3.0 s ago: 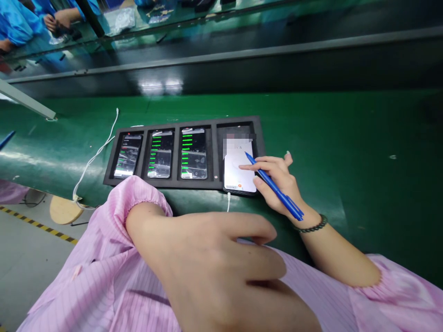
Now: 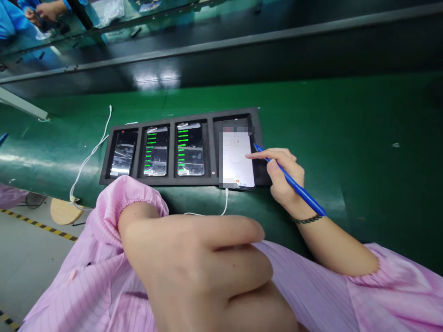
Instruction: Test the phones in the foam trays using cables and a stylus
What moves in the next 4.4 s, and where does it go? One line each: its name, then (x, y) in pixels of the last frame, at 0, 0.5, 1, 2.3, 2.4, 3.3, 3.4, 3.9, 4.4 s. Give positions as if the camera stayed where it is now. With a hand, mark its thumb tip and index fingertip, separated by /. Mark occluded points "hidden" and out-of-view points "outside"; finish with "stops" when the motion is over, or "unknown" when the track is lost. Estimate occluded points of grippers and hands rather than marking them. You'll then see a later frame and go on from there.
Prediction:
blue stylus pen: (289, 180) (281, 182) (273, 187) (303, 208) (304, 205) (283, 187) (284, 187) (285, 191) (278, 182)
white earphone cable: (224, 208) hidden hidden (208, 214) stops
right hand: (270, 160)/(250, 160) (257, 166)/(241, 162) (245, 182)/(235, 163) (270, 192)/(249, 185) (271, 188)/(250, 180) (253, 170)/(243, 165) (253, 169)/(243, 165) (255, 177)/(244, 171) (251, 170)/(246, 159)

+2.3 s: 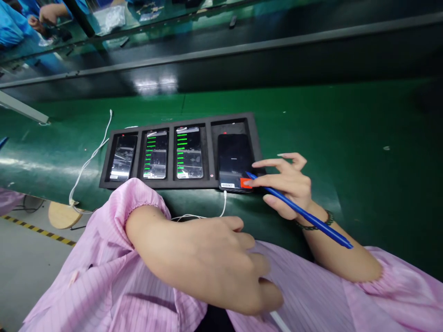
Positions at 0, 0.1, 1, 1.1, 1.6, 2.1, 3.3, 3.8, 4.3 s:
blue stylus pen: (299, 210) (300, 207) (280, 189) (281, 189) (282, 194) (275, 185) (262, 167) (261, 161) (272, 163)
white earphone cable: (208, 217) (208, 219) (208, 219) (208, 218) (208, 219) (208, 218) (228, 252) (222, 245) (222, 241)
left hand: (257, 284)/(236, 281) (259, 290)/(235, 286) (252, 307)/(227, 307) (251, 303)/(229, 305) (250, 297)/(232, 304) (276, 305)/(235, 302) (226, 190)/(227, 205) (219, 196)/(215, 210) (218, 196)/(207, 211)
right hand: (267, 194)/(247, 187) (268, 191)/(247, 183) (251, 173)/(241, 168) (251, 172)/(241, 168) (253, 180)/(241, 174) (249, 173)/(244, 162) (250, 151)/(243, 152) (249, 143)/(243, 146) (252, 144)/(245, 148)

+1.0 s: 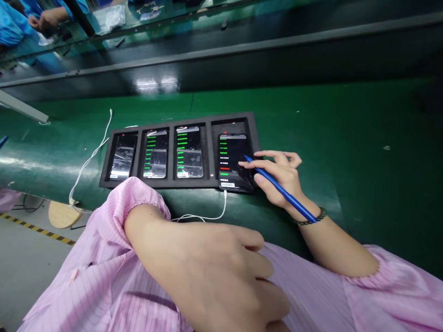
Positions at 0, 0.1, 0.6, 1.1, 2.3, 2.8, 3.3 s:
blue stylus pen: (280, 189) (281, 189) (282, 193) (275, 184) (262, 167) (262, 161) (272, 163)
white earphone cable: (208, 219) (208, 218) (207, 219) (208, 217) (227, 251) (222, 244) (222, 241)
left hand: (251, 307)/(226, 306) (251, 303)/(228, 304) (249, 296)/(231, 303) (275, 305)/(234, 301) (226, 190)/(227, 205) (219, 195)/(215, 210) (218, 196)/(207, 211)
right hand: (251, 172)/(241, 168) (251, 172)/(241, 168) (253, 179)/(242, 174) (249, 172)/(244, 162) (250, 151)/(243, 152) (249, 143)/(243, 145) (252, 144)/(245, 148)

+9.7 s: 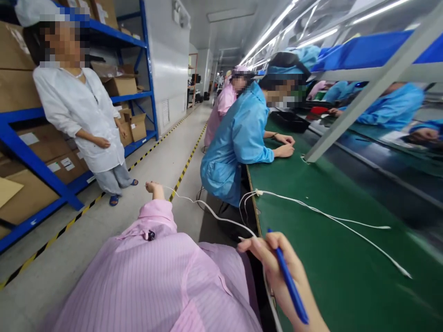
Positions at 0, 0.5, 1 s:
blue stylus pen: (288, 277) (283, 275) (269, 254)
white earphone cable: (208, 208) (223, 227) (234, 213)
right hand: (252, 235)/(269, 250) (256, 242)/(271, 259) (246, 237)/(263, 251)

